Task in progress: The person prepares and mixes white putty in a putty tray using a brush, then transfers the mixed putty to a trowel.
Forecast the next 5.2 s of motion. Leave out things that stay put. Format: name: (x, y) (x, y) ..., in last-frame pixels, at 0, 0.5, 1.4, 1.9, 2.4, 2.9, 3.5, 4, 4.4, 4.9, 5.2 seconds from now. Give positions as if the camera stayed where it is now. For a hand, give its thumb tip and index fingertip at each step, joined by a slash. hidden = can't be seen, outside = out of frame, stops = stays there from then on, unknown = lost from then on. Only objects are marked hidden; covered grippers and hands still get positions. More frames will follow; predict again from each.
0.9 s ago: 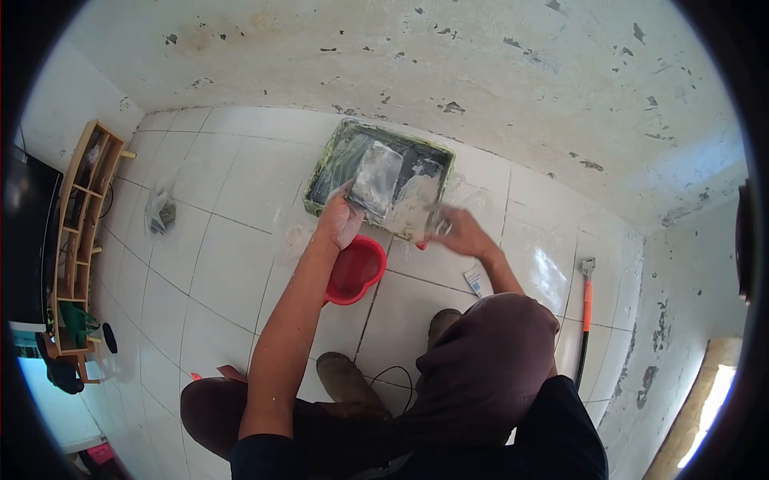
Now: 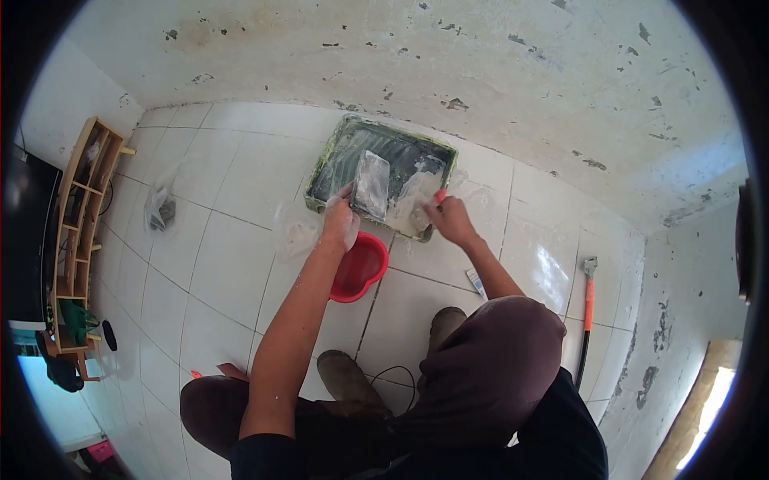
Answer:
rectangular metal trowel: (371, 185) (389, 186) (405, 166) (412, 164) (405, 151) (398, 165) (374, 182) (381, 186) (398, 168) (405, 167) (402, 161)
paintbrush with red-tipped handle: (428, 210) (459, 171) (495, 165) (464, 163) (481, 186) (443, 198) (410, 219) (463, 180) (451, 173) (478, 186) (442, 207)
left hand: (352, 191)/(360, 178) (369, 194)/(380, 180) (386, 176)/(399, 162) (390, 172)/(403, 154) (383, 165)/(398, 148) (375, 174)/(390, 159) (349, 189)/(364, 177) (358, 191)/(371, 179) (377, 179)/(391, 164) stops
right hand: (423, 206)/(434, 215) (484, 162)/(475, 174) (526, 171)/(509, 165) (494, 183)/(486, 170) (501, 199)/(490, 188) (445, 191)/(452, 198) (409, 220)/(415, 218) (484, 175)/(470, 179) (481, 184)/(467, 173) (505, 198)/(493, 185) (447, 201)/(441, 209)

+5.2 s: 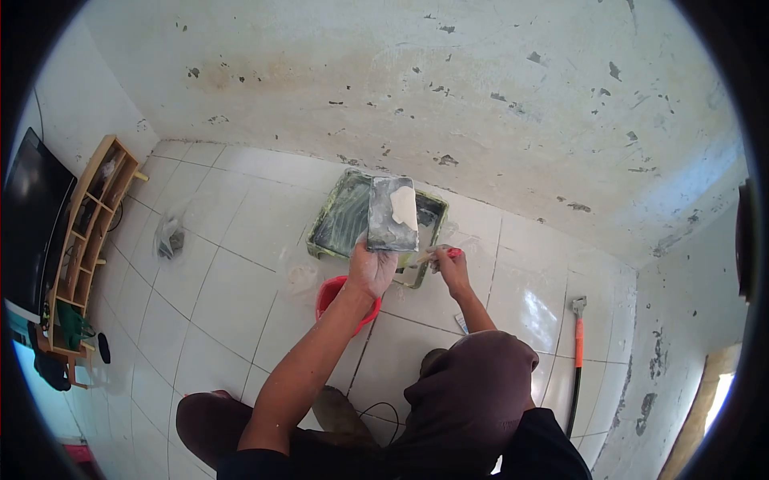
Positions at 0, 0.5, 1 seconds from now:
rectangular metal trowel: (393, 214) (412, 207) (546, 56)
left hand: (373, 226)/(384, 213) (399, 222)/(407, 202) (555, 76)/(537, 64)
right hand: (436, 250)/(430, 257) (452, 258)/(467, 245) (577, 116)/(577, 86)

